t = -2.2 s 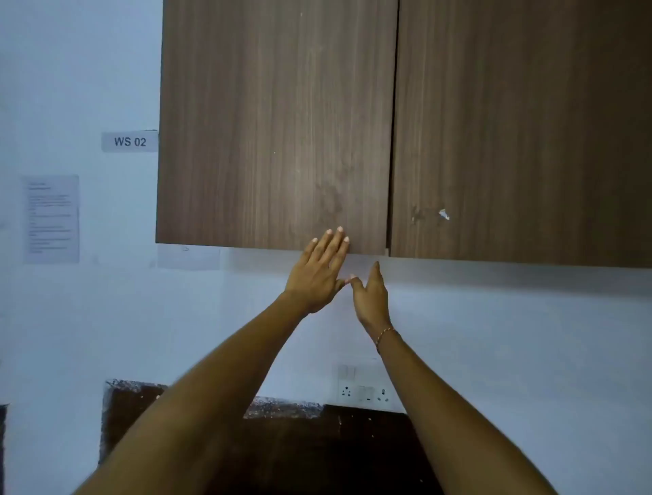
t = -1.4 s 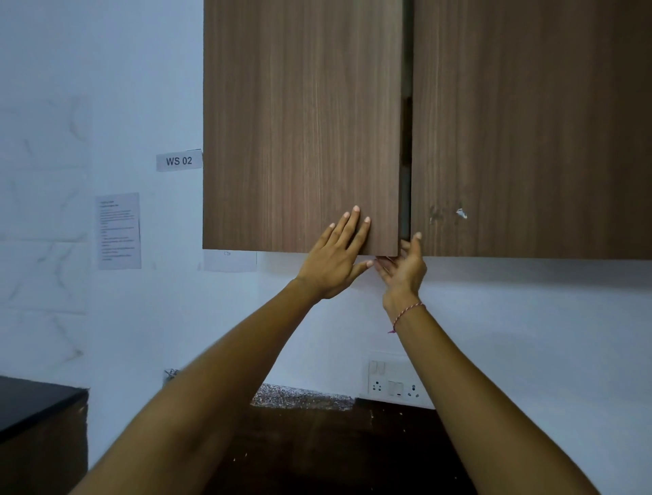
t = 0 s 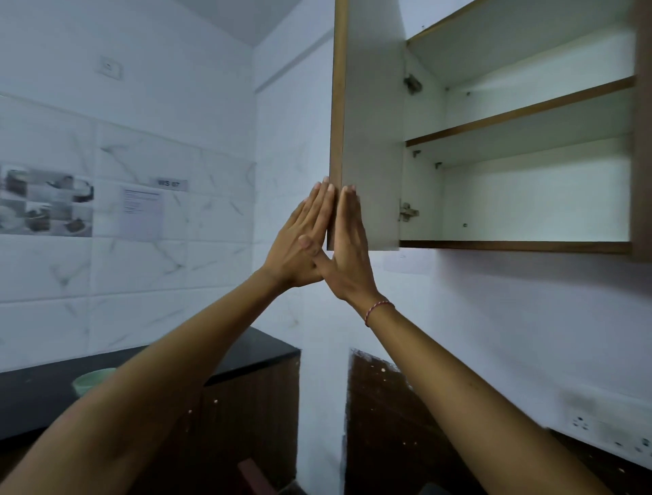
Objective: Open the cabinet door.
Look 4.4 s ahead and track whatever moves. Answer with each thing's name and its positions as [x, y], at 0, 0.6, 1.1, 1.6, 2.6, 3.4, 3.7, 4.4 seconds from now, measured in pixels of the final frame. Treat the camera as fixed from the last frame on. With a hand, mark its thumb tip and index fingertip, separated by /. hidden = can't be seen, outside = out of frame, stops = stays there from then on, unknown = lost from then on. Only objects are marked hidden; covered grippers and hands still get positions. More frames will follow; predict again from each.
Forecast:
wooden cabinet door: [369, 102] [319, 126] [316, 175] [316, 175] [316, 175] hidden hidden hidden
wooden cabinet door with a white scuff: [643, 117] [643, 117] [643, 117] [643, 117] outside outside outside hidden
left hand: [349, 246]/[330, 190] [265, 261]/[261, 217] [284, 281]/[265, 241] [448, 303]/[440, 264] outside/[651, 229] outside outside unknown
right hand: [301, 234]/[346, 189] [246, 258]/[268, 215] [265, 284]/[281, 237] [465, 290]/[477, 250] outside/[632, 211] outside outside unknown

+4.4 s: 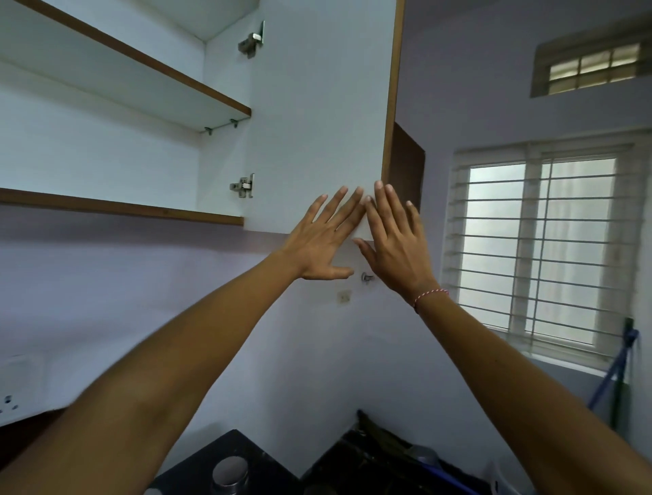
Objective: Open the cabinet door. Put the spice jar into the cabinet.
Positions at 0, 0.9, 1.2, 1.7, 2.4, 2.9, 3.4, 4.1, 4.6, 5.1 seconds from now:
wooden cabinet door with a white scuff: [321, 97] [340, 137] [340, 137] hidden hidden hidden hidden hidden hidden hidden
left hand: [356, 269]/[363, 201] [367, 286]/[368, 233] [306, 316]/[296, 266] outside outside outside outside outside outside outside
right hand: [356, 236]/[373, 197] [373, 256]/[388, 216] [303, 292]/[319, 252] outside/[153, 465] outside outside outside outside outside/[12, 464] outside

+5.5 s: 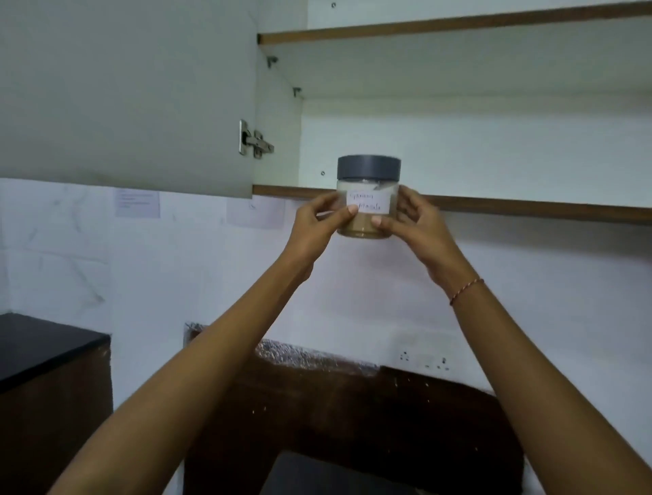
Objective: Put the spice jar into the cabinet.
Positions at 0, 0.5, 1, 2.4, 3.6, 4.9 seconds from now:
grey-lidded garam masala jar: [368, 197] [309, 148] [297, 167] hidden hidden [296, 164]
grey-lidded coriander powder jar: hidden hidden hidden outside [341, 467] [343, 236]
left hand: [353, 206]/[341, 195] [306, 155]/[298, 152] [282, 166]/[285, 165] outside [329, 457]/[340, 457] [325, 255]/[322, 234]
right hand: [373, 222]/[385, 188] [313, 166]/[328, 154] [319, 183]/[311, 176] outside [336, 491]/[369, 447] [336, 263]/[366, 219]

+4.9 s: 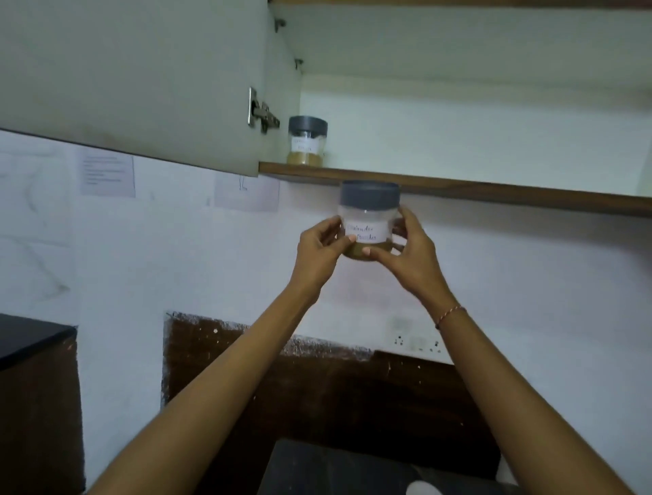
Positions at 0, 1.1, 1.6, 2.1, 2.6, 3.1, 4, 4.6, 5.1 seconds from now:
grey-lidded coriander powder jar: [368, 219] [346, 151] [349, 145] stops
steel-lidded jar of green fennel seeds: [423, 489] [423, 489] [423, 489] [423, 489] [423, 489] outside [434, 414] [407, 362] [396, 284]
left hand: [350, 238]/[344, 217] [324, 166]/[327, 158] [339, 172]/[340, 146] [381, 355]/[378, 323] outside/[406, 479] [404, 494]/[408, 480] [416, 403]/[416, 398] [389, 354]/[398, 358] [377, 291]/[374, 279]
right hand: [363, 248]/[391, 202] [354, 171]/[358, 155] [366, 158]/[374, 133] [409, 350]/[424, 325] outside/[444, 485] outside/[431, 478] [417, 411]/[437, 391] [423, 375]/[423, 343] [409, 298]/[410, 272]

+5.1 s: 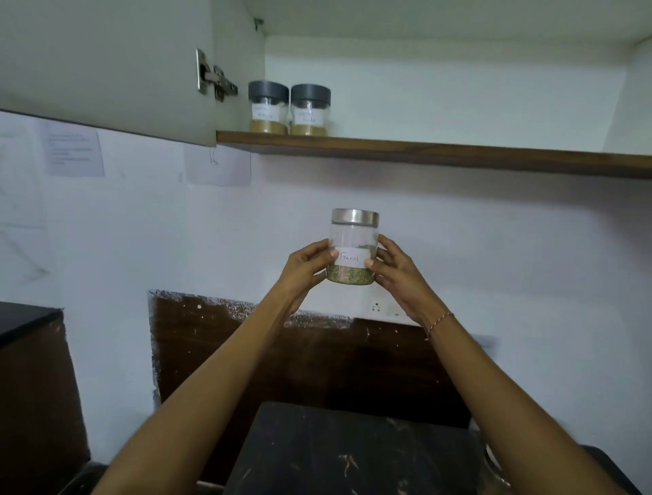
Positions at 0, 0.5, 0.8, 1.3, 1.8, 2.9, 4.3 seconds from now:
steel-lidded jar of green fennel seeds: [352, 246] [358, 91] [356, 92] [353, 115] stops
steel-lidded cinnamon jar: [493, 470] hidden hidden hidden hidden [506, 469] [475, 432]
left hand: [334, 254]/[334, 243] [341, 101]/[338, 98] [346, 97]/[337, 95] [334, 123]/[340, 119] [334, 117]/[339, 106] [489, 460]/[483, 426] [474, 417]/[479, 408]
right hand: [365, 259]/[367, 234] [374, 103]/[374, 83] [369, 105]/[372, 98] [369, 133]/[369, 126] [381, 118]/[381, 96] [505, 475]/[530, 449] [484, 416]/[474, 399]

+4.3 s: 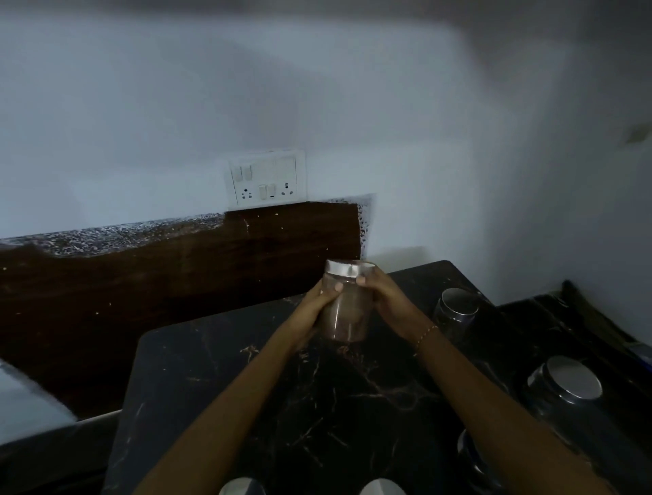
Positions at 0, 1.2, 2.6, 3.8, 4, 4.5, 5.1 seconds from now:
steel-lidded cinnamon jar: [346, 300] [292, 231] outside outside hidden hidden hidden
steel-lidded jar of brown spice: [242, 488] [242, 488] [242, 488] [242, 488] [242, 488] [261, 484] [264, 424]
left hand: [344, 287]/[350, 274] [295, 260]/[290, 225] outside [196, 130]/[172, 76] [201, 299]/[183, 262] outside/[218, 472] [215, 425]/[241, 429]
right hand: [354, 281]/[347, 266] [295, 254]/[310, 205] outside [208, 89]/[220, 38] [234, 265]/[242, 222] outside/[256, 479] [241, 464]/[262, 400]

